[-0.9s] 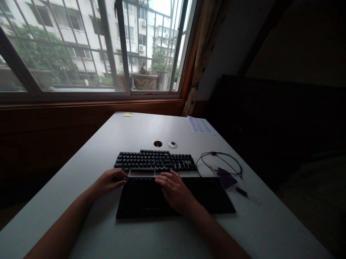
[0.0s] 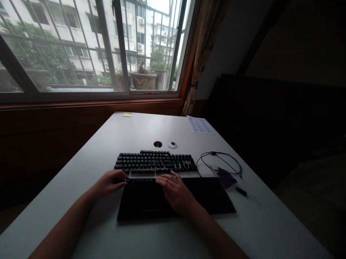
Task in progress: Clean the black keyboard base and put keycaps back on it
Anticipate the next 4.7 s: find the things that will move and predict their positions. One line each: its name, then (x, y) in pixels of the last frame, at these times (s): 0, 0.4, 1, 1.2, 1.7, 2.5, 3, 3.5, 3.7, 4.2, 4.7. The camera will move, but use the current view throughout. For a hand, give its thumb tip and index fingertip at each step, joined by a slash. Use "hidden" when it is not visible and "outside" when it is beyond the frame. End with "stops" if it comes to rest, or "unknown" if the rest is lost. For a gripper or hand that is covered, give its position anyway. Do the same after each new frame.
black keycap: (142, 152) (142, 152) (142, 152) (142, 152) (142, 152) (141, 151) (139, 146) (161, 175) (160, 178) (160, 179) hidden
left hand: (127, 183)/(127, 181) (127, 183)/(126, 182) (126, 182)/(127, 181) (125, 177)/(126, 176) (136, 150)/(136, 151) (140, 150)/(141, 150) (140, 146)/(139, 146) (158, 178)/(161, 176) (159, 182)/(161, 180) (160, 182)/(162, 179) (134, 184)/(136, 180)
right hand: (166, 189)/(156, 183) (167, 189)/(157, 183) (168, 188)/(157, 181) (168, 188)/(157, 183) (169, 186)/(160, 179) (172, 184)/(167, 176) (177, 180)/(173, 172) (185, 174)/(183, 168) (185, 174)/(183, 168) (183, 175)/(179, 170) (171, 188)/(161, 181)

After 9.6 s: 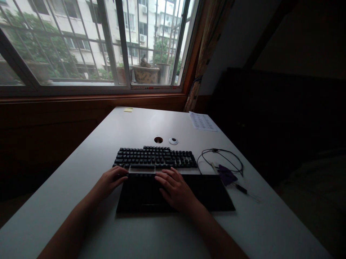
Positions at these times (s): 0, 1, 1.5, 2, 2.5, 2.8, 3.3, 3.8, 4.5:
black keycap: (145, 147) (145, 147) (145, 147) (145, 147) (145, 148) (144, 147) (141, 144) (164, 168) (165, 174)
left hand: (127, 176)/(128, 174) (127, 177)/(128, 175) (129, 156)/(129, 157) (142, 145)/(143, 144) (145, 147)/(144, 147) (145, 146)/(143, 146) (141, 144)/(140, 144) (162, 174)/(164, 172) (164, 178)/(165, 175)
right hand: (162, 188)/(154, 178) (168, 183)/(159, 179) (164, 186)/(155, 180) (166, 184)/(158, 176) (170, 182)/(164, 175) (170, 181)/(164, 174) (180, 173)/(174, 167) (192, 167)/(187, 164) (190, 167)/(185, 164)

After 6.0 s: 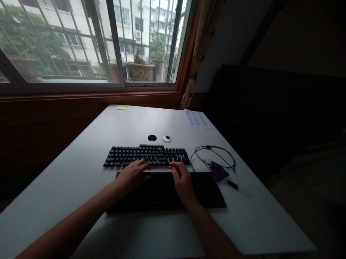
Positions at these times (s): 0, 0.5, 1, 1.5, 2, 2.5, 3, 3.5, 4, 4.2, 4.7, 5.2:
left hand: (147, 177)/(150, 171) (117, 178)/(120, 173) stops
right hand: (174, 167)/(169, 166) (156, 184)/(151, 173) (155, 194)/(151, 179) (156, 192)/(154, 174) (156, 193)/(154, 175) (158, 191)/(155, 176) (158, 190)/(155, 178) (159, 189)/(155, 178) (158, 192)/(151, 179) (153, 192)/(149, 178) (151, 194)/(149, 178) (147, 195)/(145, 178)

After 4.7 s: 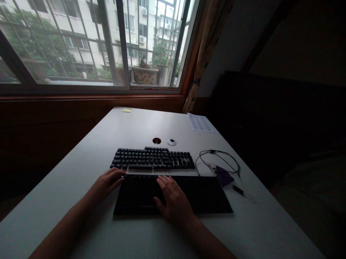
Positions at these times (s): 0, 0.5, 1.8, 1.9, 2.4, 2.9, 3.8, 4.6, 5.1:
right hand: (158, 197)/(156, 180) (153, 198)/(152, 181) (155, 198)/(149, 184) (155, 198)/(149, 184) (156, 198)/(149, 184) (155, 197)/(149, 184) (156, 196)/(150, 184) (158, 195)/(152, 181) (159, 195)/(154, 179)

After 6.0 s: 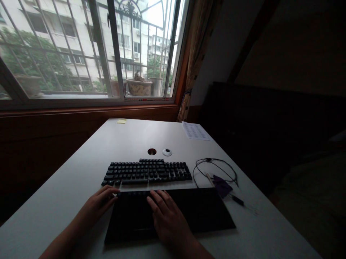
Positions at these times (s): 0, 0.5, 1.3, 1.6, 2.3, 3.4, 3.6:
black keycap: (141, 160) (141, 160) (141, 160) (141, 159) (137, 155) (164, 190) (164, 190)
left hand: (116, 197)/(120, 193) (116, 198)/(120, 193) (140, 159)/(140, 159) (141, 160)/(141, 159) (137, 156)/(137, 156) (162, 194)/(163, 191) (162, 194)/(163, 191)
right hand: (157, 212)/(147, 199) (159, 212)/(148, 198) (161, 212)/(151, 197) (160, 211)/(151, 198) (160, 212)/(153, 198) (202, 191)/(197, 188) (201, 191)/(196, 187)

